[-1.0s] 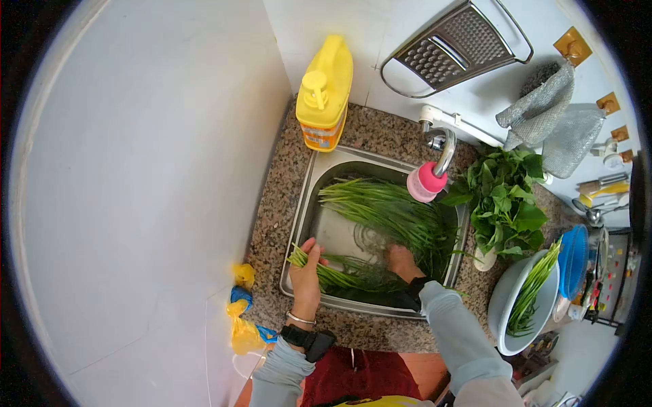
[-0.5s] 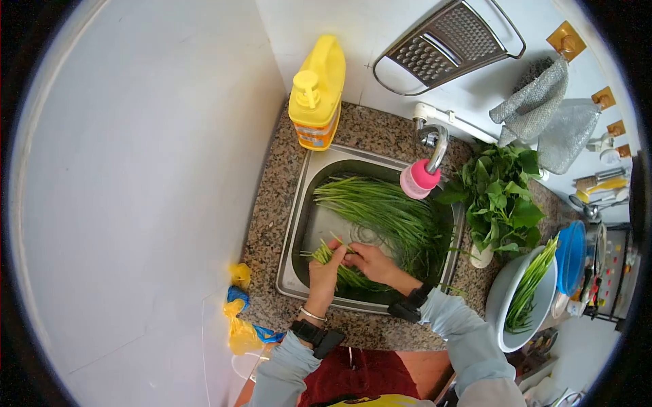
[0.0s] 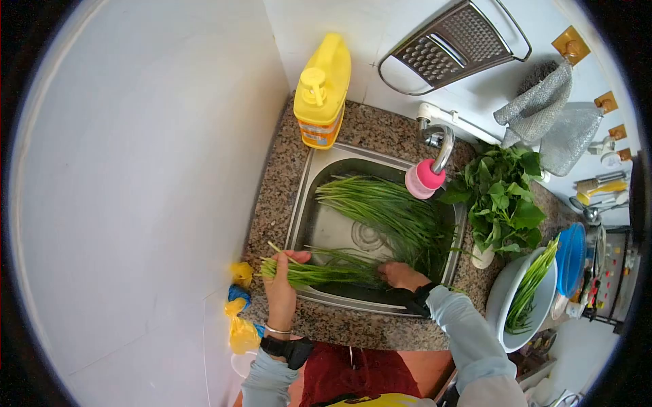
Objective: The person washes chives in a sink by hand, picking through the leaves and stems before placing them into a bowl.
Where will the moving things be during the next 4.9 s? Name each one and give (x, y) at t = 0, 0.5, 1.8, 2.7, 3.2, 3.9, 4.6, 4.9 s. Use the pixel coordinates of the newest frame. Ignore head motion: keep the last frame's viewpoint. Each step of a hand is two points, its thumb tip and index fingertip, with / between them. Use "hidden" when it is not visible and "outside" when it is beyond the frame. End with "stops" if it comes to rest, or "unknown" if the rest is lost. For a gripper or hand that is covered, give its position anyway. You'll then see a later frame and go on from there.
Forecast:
small bunch of green chives: (321, 274) (322, 284) (347, 269) (333, 266) (342, 255) (372, 249) (370, 259) (373, 259)
left hand: (280, 256)/(290, 254) (295, 259)/(303, 254) (336, 237)/(339, 237) (308, 232)/(312, 229) (311, 232)/(319, 227) (309, 226)/(311, 222) (342, 227)/(350, 229) (329, 227)/(337, 230)
right hand: (382, 276)/(382, 272) (340, 246)/(337, 241) (343, 240)/(341, 232) (392, 254)/(393, 244) (337, 276)/(335, 241) (369, 259)/(373, 244) (367, 269)/(375, 258) (370, 270)/(376, 257)

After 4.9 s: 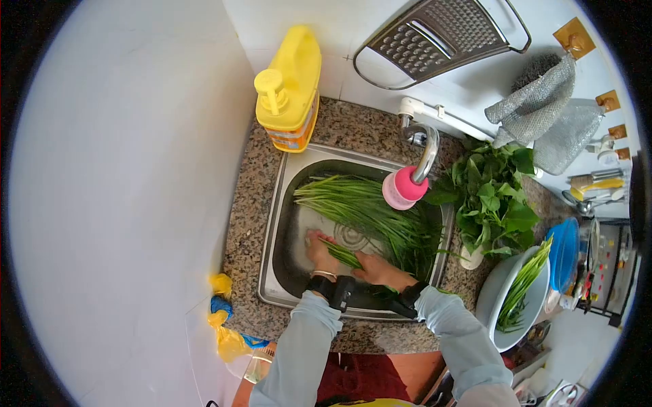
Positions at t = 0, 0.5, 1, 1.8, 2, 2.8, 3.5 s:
small bunch of green chives: (357, 263) (362, 254) (365, 266) (366, 274) (363, 273) (380, 311) (580, 312)
left hand: (309, 231)/(318, 234) (307, 236)/(311, 241) (299, 227)/(310, 228) (301, 243)/(319, 220) (300, 233)/(321, 225) (244, 252)/(282, 238) (326, 280)/(342, 257)
right hand: (354, 274)/(359, 261) (358, 267)/(365, 253) (362, 278)/(366, 260) (355, 282)/(359, 266) (357, 281)/(361, 262) (393, 322)/(413, 277) (566, 332)/(575, 307)

